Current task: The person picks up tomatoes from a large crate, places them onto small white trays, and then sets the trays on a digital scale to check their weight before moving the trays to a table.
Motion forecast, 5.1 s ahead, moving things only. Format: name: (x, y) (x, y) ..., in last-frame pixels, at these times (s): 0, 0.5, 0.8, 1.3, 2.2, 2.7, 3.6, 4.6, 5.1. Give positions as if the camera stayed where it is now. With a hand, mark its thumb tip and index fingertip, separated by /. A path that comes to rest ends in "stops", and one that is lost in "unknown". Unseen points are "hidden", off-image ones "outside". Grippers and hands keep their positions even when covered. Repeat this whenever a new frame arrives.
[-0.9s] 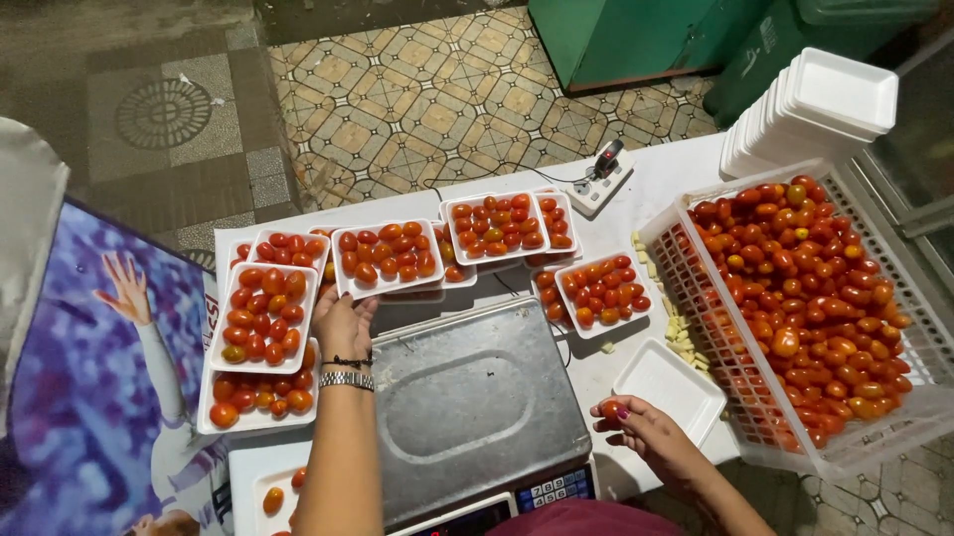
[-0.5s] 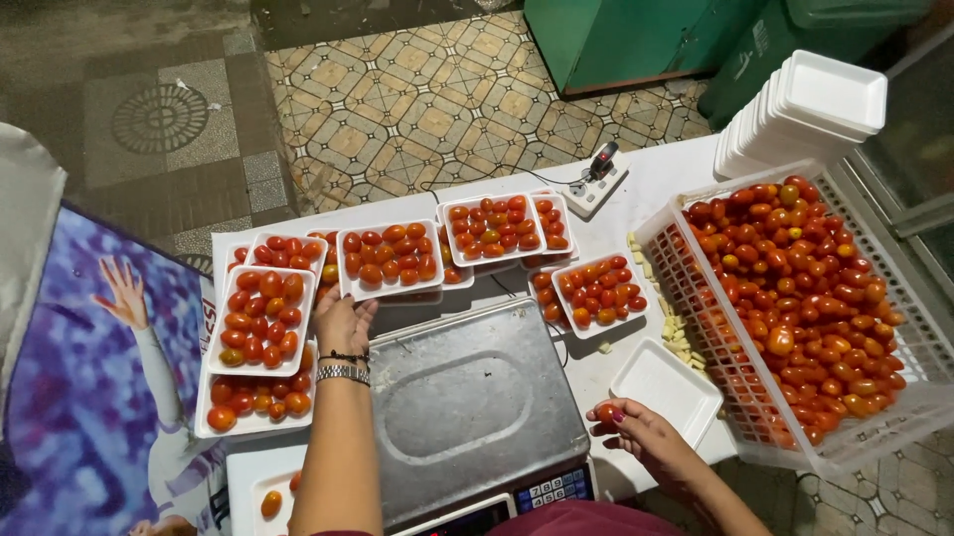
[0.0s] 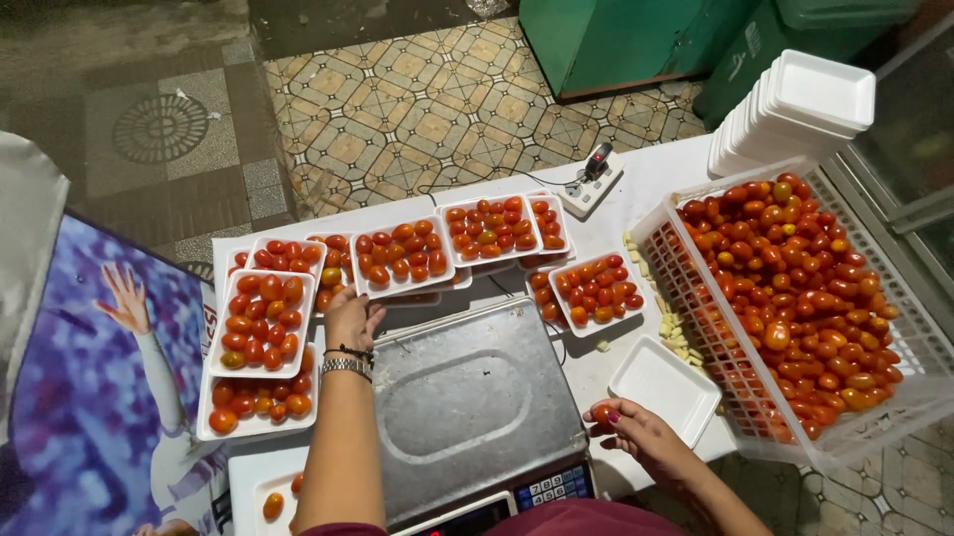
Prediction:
small red tomato: (602, 412) (606, 414) (608, 416) (606, 421) (811, 314) hidden hidden hidden hidden
left hand: (364, 300)/(357, 286) (367, 297)/(359, 283) (365, 294)/(353, 282) (361, 330)/(336, 317) (599, 461)/(611, 452) (615, 479)/(624, 467) (627, 507)/(635, 490) (627, 509)/(634, 493) (623, 515)/(630, 497)
right hand: (606, 413)/(590, 413) (611, 416)/(594, 415) (611, 416)/(595, 416) (601, 422)/(591, 411) (804, 319)/(793, 306) (759, 313)/(739, 310) (736, 319)/(717, 305) (738, 324)/(727, 295) (726, 333)/(713, 309)

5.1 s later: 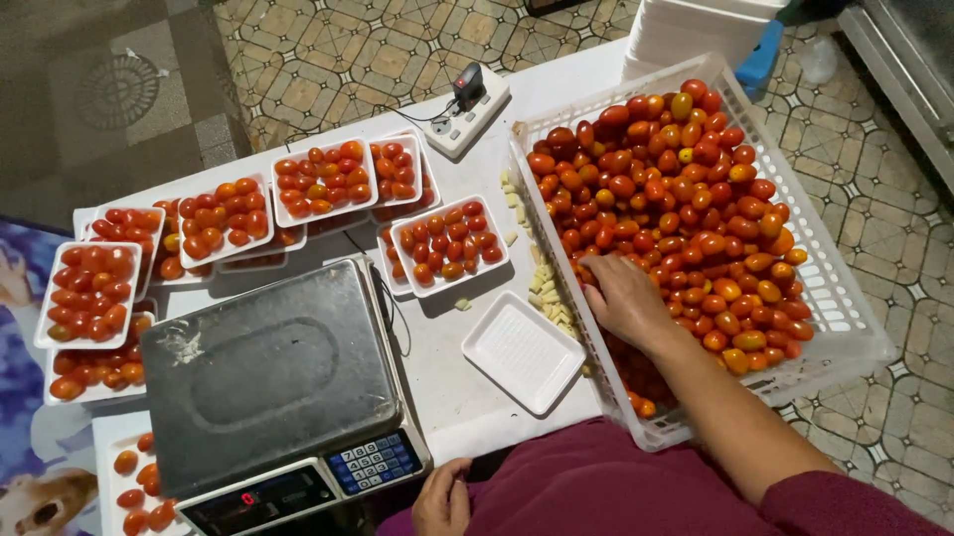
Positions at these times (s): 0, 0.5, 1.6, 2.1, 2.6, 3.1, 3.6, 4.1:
white foam tray: (523, 353) (523, 353) (499, 352) (476, 376) (465, 376) (468, 376) (457, 372) (458, 374)
small red tomato: hidden hidden (606, 250) (528, 334) (500, 332) (505, 332) (496, 328) (493, 330)
small orange-red tomato: hidden hidden hidden hidden hidden (634, 201) (512, 353) (512, 357)
left hand: (456, 481)/(468, 462) (463, 470)/(476, 450) (445, 377)/(445, 358) (450, 439)/(437, 396) (438, 443)/(416, 389) (440, 436)/(427, 388) (439, 441)/(418, 388) (434, 442)/(412, 389)
right hand: (591, 289)/(581, 261) (591, 282)/(590, 254) (602, 265)/(597, 237) (524, 346)/(527, 322) (601, 229)/(605, 207) (627, 212)/(630, 191) (508, 368)/(513, 353) (623, 225)/(627, 204)

